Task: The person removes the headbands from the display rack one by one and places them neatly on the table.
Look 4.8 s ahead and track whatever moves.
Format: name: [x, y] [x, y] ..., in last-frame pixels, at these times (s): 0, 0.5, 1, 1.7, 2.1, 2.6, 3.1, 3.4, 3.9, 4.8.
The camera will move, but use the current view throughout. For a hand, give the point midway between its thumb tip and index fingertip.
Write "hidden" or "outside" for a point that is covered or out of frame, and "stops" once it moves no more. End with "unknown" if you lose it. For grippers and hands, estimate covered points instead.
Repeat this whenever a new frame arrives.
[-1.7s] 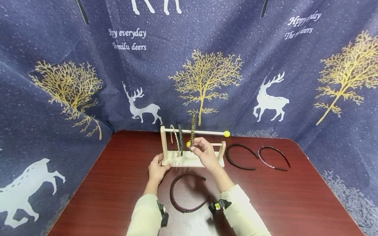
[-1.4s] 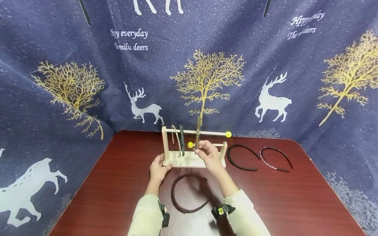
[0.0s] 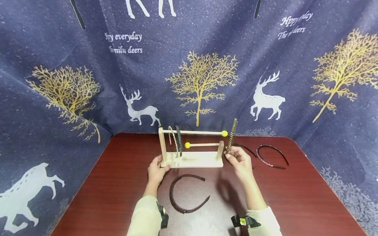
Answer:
gold-brown toothed headband: [233, 132] [234, 146] [219, 160] [214, 182] [211, 186] [208, 186] stops
right hand: [227, 153] [232, 168] [225, 185] [224, 204] [224, 206] [220, 207] [219, 204] [217, 194] [212, 181] [201, 160]

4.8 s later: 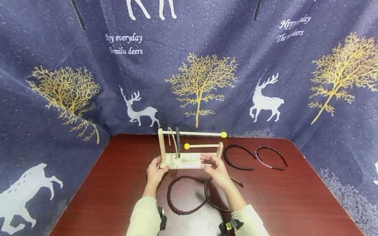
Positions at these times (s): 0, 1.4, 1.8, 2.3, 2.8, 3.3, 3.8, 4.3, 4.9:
dark gray toothed headband: [178, 140] [178, 140] [182, 135] [188, 132] [204, 129] [224, 127] [236, 130] [250, 136] [250, 156]
right hand: [201, 161] [180, 152] [181, 148] [188, 147] [204, 146] [220, 145] [231, 148] [244, 155] [250, 176]

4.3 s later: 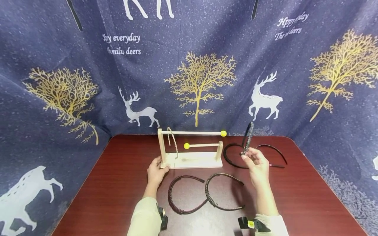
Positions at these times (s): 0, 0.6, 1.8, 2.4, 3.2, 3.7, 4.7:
dark gray toothed headband: [250, 134] [248, 154] [247, 183] [242, 185] [245, 182] stops
right hand: [244, 154] [250, 174] [258, 204] [256, 208] [253, 193] [234, 175] [196, 160]

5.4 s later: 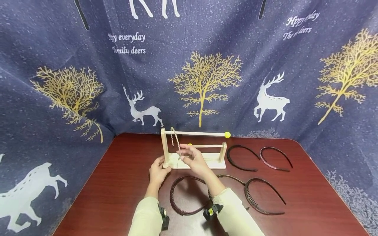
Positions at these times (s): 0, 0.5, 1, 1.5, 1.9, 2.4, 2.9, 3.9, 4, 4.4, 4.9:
pale pink braided headband: [175, 134] [178, 131] [189, 125] [211, 120] [219, 120] [229, 121] [239, 120] [271, 143] [272, 145] [277, 152] [291, 160]
right hand: [180, 152] [181, 150] [190, 145] [209, 141] [217, 143] [227, 143] [237, 145] [265, 166] [267, 168] [274, 176] [288, 183]

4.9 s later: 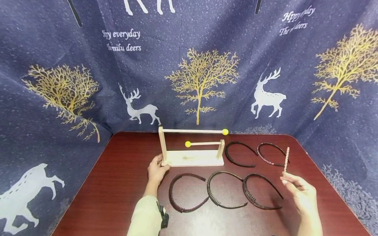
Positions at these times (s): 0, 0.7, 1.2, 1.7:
pale pink braided headband: [288, 155] [296, 164] [291, 172] [285, 174]
right hand: [285, 179] [298, 188] [298, 195] [290, 195]

